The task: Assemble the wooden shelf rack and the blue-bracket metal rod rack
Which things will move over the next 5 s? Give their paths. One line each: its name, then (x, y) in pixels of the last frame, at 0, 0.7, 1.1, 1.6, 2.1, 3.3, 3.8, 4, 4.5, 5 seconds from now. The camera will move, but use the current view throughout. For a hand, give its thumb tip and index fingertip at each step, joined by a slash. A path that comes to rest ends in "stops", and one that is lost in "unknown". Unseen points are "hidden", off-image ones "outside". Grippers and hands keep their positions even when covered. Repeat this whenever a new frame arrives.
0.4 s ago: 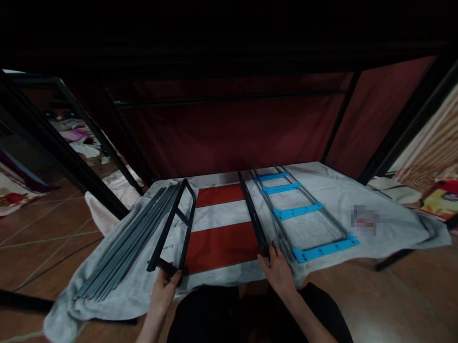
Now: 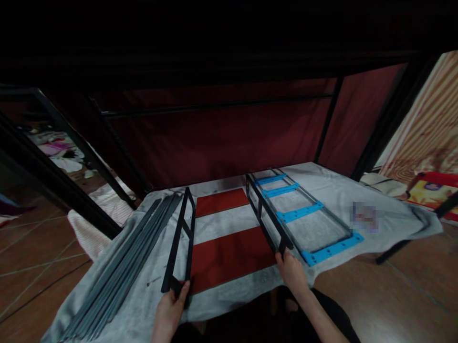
reddish-brown wooden shelf board: (231, 257) (231, 257) (231, 257) (231, 257) (232, 255) (226, 267) (226, 264) (231, 266) (234, 267) (231, 259)
left hand: (190, 282)/(188, 289) (185, 288)/(185, 288) (185, 294)/(184, 283) (199, 304)/(200, 314) (225, 239)/(224, 236) (235, 253)/(233, 255) (249, 253)/(251, 244) (257, 251)/(260, 240) (271, 248)/(285, 235) (269, 243)/(280, 231)
right hand: (279, 255)/(277, 257) (280, 253)/(280, 253) (280, 253)/(280, 250) (280, 251)/(279, 248) (282, 248)/(280, 255) (281, 257)/(277, 259) (281, 258)/(278, 259) (281, 258)/(278, 258) (285, 263)/(275, 251) (285, 260)/(278, 260)

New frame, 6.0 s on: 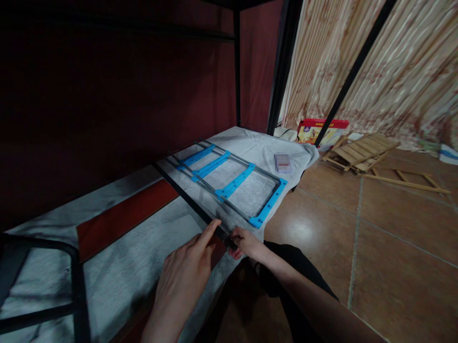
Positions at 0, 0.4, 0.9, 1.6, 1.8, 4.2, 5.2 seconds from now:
black metal side frame: (193, 205) (194, 205) (196, 204) (197, 204) (197, 204) (158, 230) (194, 207)
reddish-brown wooden shelf board: (152, 313) (150, 316) (154, 316) (154, 318) (154, 319) outside (155, 310)
small metal screw: hidden hidden hidden hidden hidden outside (225, 222)
left hand: (209, 246)/(218, 221) (206, 247)/(216, 221) (211, 249)/(223, 225) (212, 250)/(222, 226) (211, 250)/(222, 226) (199, 268)/(208, 244) (212, 246)/(210, 233)
right hand: (231, 240)/(229, 241) (228, 244)/(228, 244) (234, 244)/(231, 246) (233, 243)/(229, 245) (234, 244)/(228, 242) outside (228, 220)/(227, 224)

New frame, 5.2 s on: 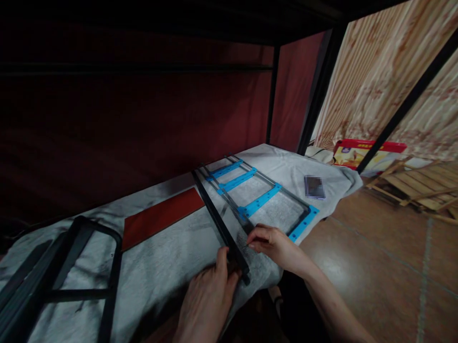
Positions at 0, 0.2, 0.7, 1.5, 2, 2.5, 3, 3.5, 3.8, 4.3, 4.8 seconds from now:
black metal side frame: (218, 223) (219, 223) (220, 222) (221, 221) (221, 221) (222, 222) (221, 222) (223, 221) (224, 219) (229, 220) (232, 217)
reddish-brown wooden shelf board: (170, 326) (170, 328) (169, 326) (170, 326) (170, 324) (171, 326) (170, 328) (175, 316) (187, 311) (206, 304) (223, 297)
left hand: (230, 271)/(230, 254) (230, 270)/(236, 266) (230, 269)/(236, 260) (231, 270)/(237, 256) (232, 268)/(240, 263) (232, 267)/(241, 262) (231, 267)/(240, 260) (231, 268)/(237, 264) (231, 267)/(237, 260) (233, 269)/(233, 262) (240, 268)/(234, 259)

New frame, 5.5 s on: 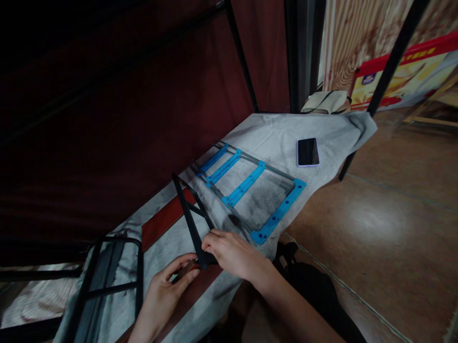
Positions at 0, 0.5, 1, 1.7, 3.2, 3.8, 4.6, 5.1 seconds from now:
black metal side frame: (195, 219) (195, 220) (194, 220) (191, 222) (179, 233) stops
reddish-brown wooden shelf board: (179, 307) (179, 309) (176, 310) (155, 322) (143, 331) stops
left hand: (199, 270)/(198, 260) (199, 271)/(196, 260) (199, 270)/(198, 261) (197, 269)/(195, 256) (193, 274)/(203, 246) stops
right hand: (211, 248)/(204, 254) (213, 250)/(204, 256) (208, 248)/(202, 255) (204, 251)/(202, 256) (198, 251)/(206, 251) (199, 255)/(208, 253) (202, 249)/(212, 255) (201, 253)/(212, 259)

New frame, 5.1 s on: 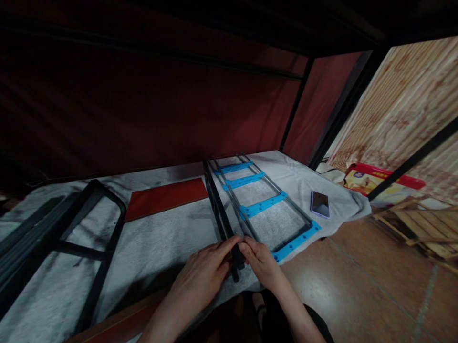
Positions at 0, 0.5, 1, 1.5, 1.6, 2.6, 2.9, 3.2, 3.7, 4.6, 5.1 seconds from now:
right hand: (241, 246)/(242, 257) (240, 249)/(240, 259) (240, 250)/(239, 258) (240, 250)/(240, 256) (240, 249)/(241, 258) (243, 256)/(239, 260) (242, 268)/(234, 264) (240, 271)/(233, 272) (241, 269)/(238, 274) (239, 268)/(234, 268) (240, 271)/(234, 272)

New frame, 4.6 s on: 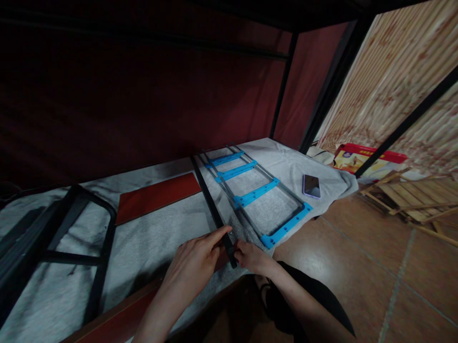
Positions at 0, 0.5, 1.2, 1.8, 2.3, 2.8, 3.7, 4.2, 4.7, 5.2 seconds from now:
reddish-brown wooden shelf board: (149, 300) (149, 300) (152, 299) (154, 300) (157, 300) (159, 299) (145, 310) (131, 323) (140, 319) (142, 318)
left hand: (216, 248)/(231, 228) (215, 248)/(231, 228) (216, 249)/(232, 229) (219, 249)/(233, 230) (221, 251)/(235, 231) (221, 251)/(224, 223) (219, 254)/(226, 257) (219, 258)/(224, 261) (220, 263)/(224, 264) (221, 262)/(226, 261)
right hand: (237, 255)/(233, 255) (239, 258)/(233, 259) (237, 254)/(233, 253) (237, 256)/(232, 251) (239, 246)/(234, 247) (235, 236)/(234, 241) (234, 237)/(238, 249) (234, 237)/(237, 250) (236, 239)/(239, 248) (237, 238)/(240, 246)

